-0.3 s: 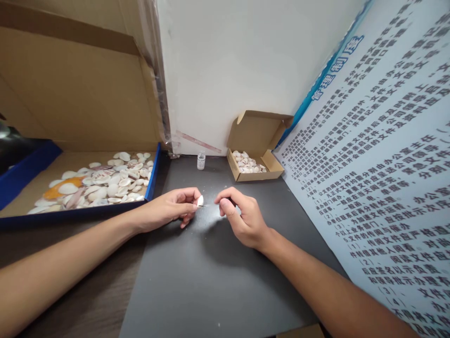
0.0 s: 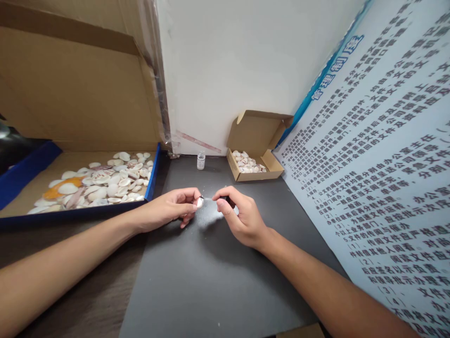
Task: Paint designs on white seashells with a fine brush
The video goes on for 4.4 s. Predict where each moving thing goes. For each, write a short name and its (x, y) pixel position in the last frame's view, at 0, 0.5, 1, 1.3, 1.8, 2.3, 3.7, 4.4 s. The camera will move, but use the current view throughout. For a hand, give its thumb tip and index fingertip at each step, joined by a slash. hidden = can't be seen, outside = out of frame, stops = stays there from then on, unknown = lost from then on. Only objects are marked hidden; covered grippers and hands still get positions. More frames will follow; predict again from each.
left hand: (205, 206)/(197, 208) (204, 206)/(196, 208) (204, 206)/(196, 208) (204, 207)/(196, 208) (203, 208)/(196, 208) (201, 209)/(196, 208) (197, 210)/(195, 207) (195, 210)/(193, 207)

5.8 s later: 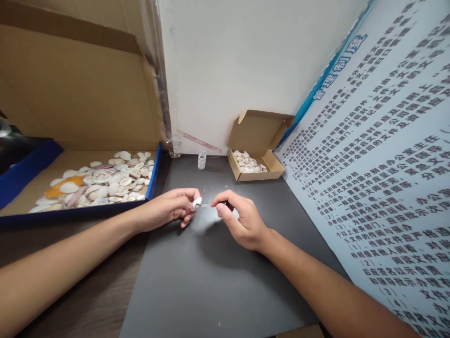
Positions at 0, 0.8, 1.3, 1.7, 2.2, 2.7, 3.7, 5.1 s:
right hand: (217, 206)/(212, 209) (217, 205)/(212, 208) (218, 204)/(214, 205) (218, 202)/(214, 204) (216, 206)/(212, 210) (216, 206)/(212, 209) (218, 199)/(217, 201) (214, 204)/(214, 206)

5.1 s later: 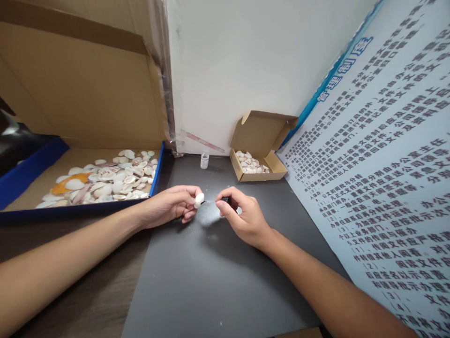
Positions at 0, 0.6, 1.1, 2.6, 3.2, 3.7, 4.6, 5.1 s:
right hand: (217, 204)/(216, 206) (216, 203)/(218, 206) (216, 206)/(217, 205) (210, 214)/(212, 213) (213, 210)/(215, 210) (217, 208)/(219, 207) (214, 211)/(216, 213) (216, 208)/(219, 209)

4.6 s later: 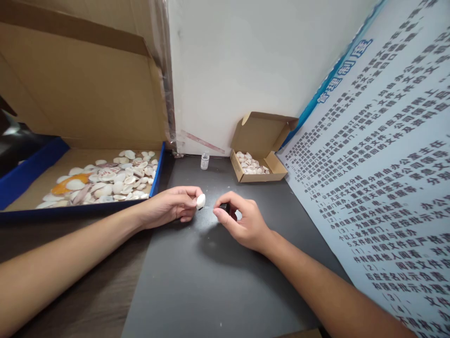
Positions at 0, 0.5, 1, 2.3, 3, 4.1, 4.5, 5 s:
right hand: (214, 212)/(216, 213) (217, 208)/(219, 210) (212, 218)/(214, 217) (219, 205)/(220, 208) (219, 205)/(219, 210) (217, 209)/(219, 216) (220, 204)/(221, 210) (220, 203)/(221, 208)

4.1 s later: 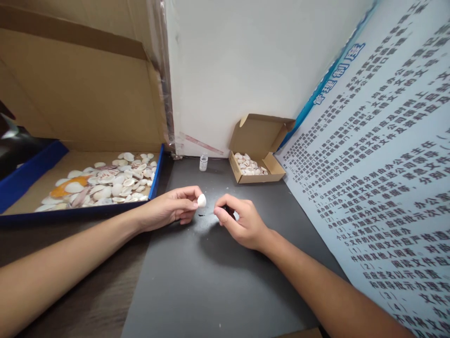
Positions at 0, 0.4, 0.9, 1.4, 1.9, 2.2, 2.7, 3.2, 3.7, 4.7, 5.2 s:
fine brush with black handle: (218, 213) (220, 205) (221, 202) (219, 212) (223, 201) (219, 209) (219, 210) (222, 209) (223, 204) (220, 207) (219, 210)
right hand: (215, 210)/(217, 217) (219, 205)/(219, 211) (218, 204)/(219, 209) (213, 214)/(217, 219) (219, 203)/(223, 208) (214, 212)/(218, 217) (214, 213)/(218, 221) (217, 209)/(223, 220) (219, 205)/(223, 215) (217, 207)/(220, 218) (216, 209)/(220, 221)

